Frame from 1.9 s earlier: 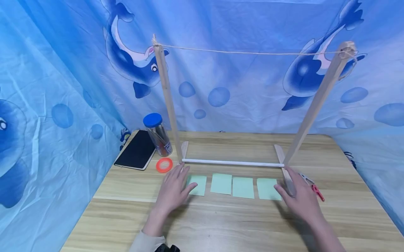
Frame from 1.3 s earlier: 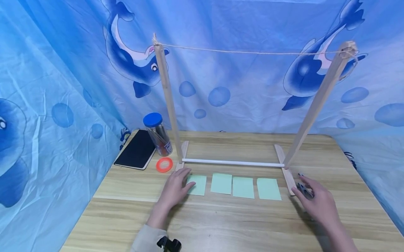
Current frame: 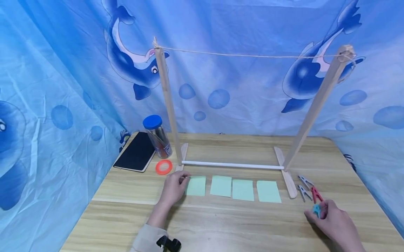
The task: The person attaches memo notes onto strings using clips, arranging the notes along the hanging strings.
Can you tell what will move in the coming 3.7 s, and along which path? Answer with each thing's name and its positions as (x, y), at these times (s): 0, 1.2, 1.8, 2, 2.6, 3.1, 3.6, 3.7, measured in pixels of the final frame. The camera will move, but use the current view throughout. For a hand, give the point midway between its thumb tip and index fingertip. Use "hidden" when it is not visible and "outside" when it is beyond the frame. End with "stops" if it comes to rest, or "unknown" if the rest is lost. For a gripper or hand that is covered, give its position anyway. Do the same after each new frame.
green memo note: (196, 185) (195, 170) (191, 160) (190, 157) (189, 141) (187, 124) (187, 111) (186, 108)
turquoise clothespin: (317, 211) (319, 194) (307, 175) (301, 164) (284, 141) (264, 119) (245, 98) (241, 96)
left hand: (186, 178) (183, 167) (177, 154) (177, 148) (176, 132) (172, 115) (170, 99) (170, 96)
right hand: (312, 212) (322, 197) (310, 173) (305, 163) (286, 139) (266, 116) (246, 93) (243, 90)

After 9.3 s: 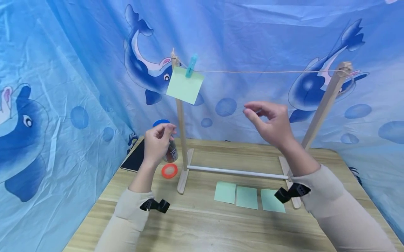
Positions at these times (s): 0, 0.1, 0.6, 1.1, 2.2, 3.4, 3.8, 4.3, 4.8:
green memo note: (225, 193) (225, 193) (225, 193) (225, 193) (225, 193) (226, 191) (223, 196) (222, 193) (219, 184)
red clothespin: hidden hidden hidden hidden hidden (321, 205) (321, 204) (323, 204) (330, 197)
left hand: (170, 127) (171, 133) (181, 152) (196, 169) (211, 182) (216, 189) (215, 189) (214, 185) (209, 178)
right hand: (243, 109) (247, 118) (265, 147) (277, 168) (311, 190) (316, 205) (317, 206) (323, 208) (335, 201)

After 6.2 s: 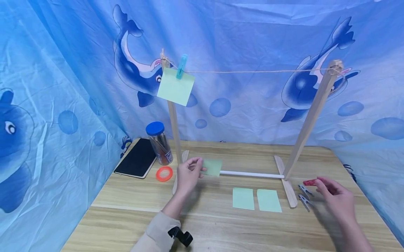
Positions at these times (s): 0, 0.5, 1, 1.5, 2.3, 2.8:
green memo note: (212, 167) (212, 155) (213, 151) (215, 144) (224, 131) (222, 112)
red clothespin: (310, 183) (297, 173) (283, 163) (272, 144) (256, 110) (248, 84)
left hand: (199, 160) (198, 148) (199, 142) (201, 133) (209, 119) (205, 97)
right hand: (315, 181) (302, 171) (286, 161) (274, 141) (259, 103) (251, 71)

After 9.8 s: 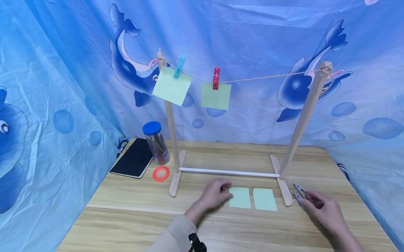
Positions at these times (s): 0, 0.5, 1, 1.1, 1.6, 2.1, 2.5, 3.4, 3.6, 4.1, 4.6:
green memo note: (240, 197) (239, 197) (235, 193) (235, 189) (236, 177) (236, 165) (238, 156) (246, 143) (247, 138) (250, 123) (254, 113)
grey clothespin: (299, 200) (301, 201) (305, 197) (306, 194) (312, 185) (310, 173) (308, 164) (297, 137) (296, 130) (292, 113) (288, 92)
left hand: (230, 192) (227, 191) (224, 184) (224, 182) (223, 171) (225, 154) (226, 147) (232, 134) (232, 129) (234, 113) (239, 102)
right hand: (302, 198) (301, 208) (307, 200) (309, 197) (317, 187) (313, 172) (311, 163) (299, 134) (298, 126) (296, 105) (293, 81)

